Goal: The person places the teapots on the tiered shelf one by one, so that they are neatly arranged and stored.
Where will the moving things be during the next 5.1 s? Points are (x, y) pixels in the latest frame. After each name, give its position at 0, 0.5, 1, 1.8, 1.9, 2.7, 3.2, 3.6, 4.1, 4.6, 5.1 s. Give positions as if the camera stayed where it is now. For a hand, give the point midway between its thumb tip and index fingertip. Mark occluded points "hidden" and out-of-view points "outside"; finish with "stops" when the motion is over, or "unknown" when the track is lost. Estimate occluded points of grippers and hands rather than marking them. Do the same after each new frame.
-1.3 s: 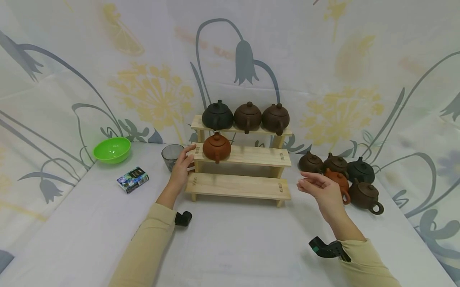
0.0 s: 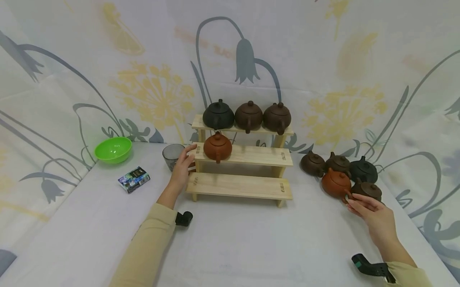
orange-red clay teapot: (336, 184) (336, 184) (336, 185) (336, 181) (334, 179) (310, 169) (292, 166) (279, 162) (259, 155) (247, 150) (246, 148)
right hand: (350, 197) (345, 200) (331, 200) (331, 196) (329, 195) (311, 189) (294, 186) (280, 182) (260, 173) (248, 169) (244, 168)

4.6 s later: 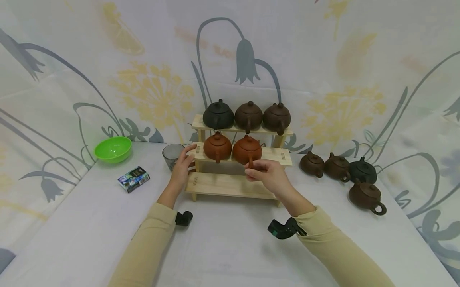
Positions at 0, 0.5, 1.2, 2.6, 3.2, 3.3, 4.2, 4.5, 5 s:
right hand: (247, 169) (244, 168) (265, 173) (322, 185) (346, 192) (349, 192) unknown

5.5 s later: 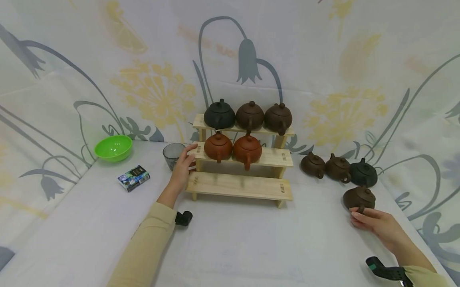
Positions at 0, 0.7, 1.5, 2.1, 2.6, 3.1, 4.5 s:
brown clay teapot: (359, 199) (329, 184) (300, 164) (281, 154) (278, 151) stops
right hand: (348, 213) (326, 201) (300, 184) (283, 174) (279, 170) (293, 172) (325, 177)

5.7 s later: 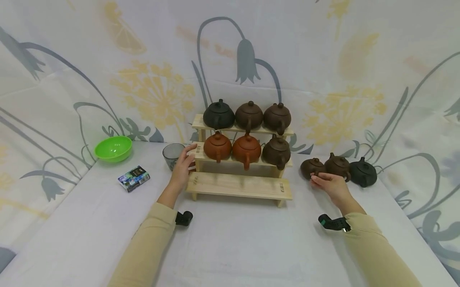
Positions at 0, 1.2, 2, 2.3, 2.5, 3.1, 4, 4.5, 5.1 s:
brown clay teapot: (313, 169) (298, 185) (261, 188) (245, 186) (239, 186) (219, 182) (215, 179) stops
right hand: (313, 176) (302, 203) (265, 209) (249, 206) (242, 206) (220, 201) (215, 197) (235, 197) (265, 194)

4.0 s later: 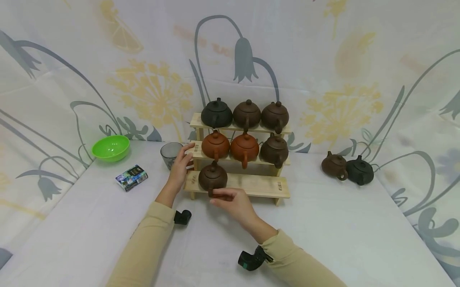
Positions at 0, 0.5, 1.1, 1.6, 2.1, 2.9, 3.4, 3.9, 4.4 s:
right hand: (214, 196) (233, 195) (263, 192) (288, 190) (319, 187) (346, 179) (340, 178) (333, 177) (328, 178)

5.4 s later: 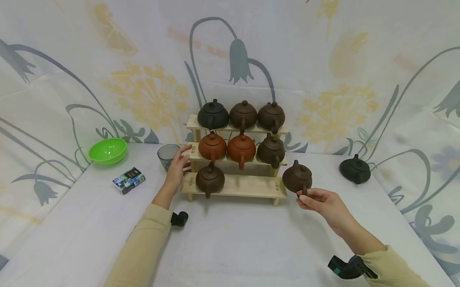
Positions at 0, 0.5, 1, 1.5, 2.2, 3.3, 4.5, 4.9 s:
brown clay teapot: (297, 178) (279, 186) (259, 186) (244, 185) (241, 182) stops
right hand: (300, 196) (284, 206) (264, 207) (248, 204) (238, 202) (270, 199) (319, 185) (334, 183)

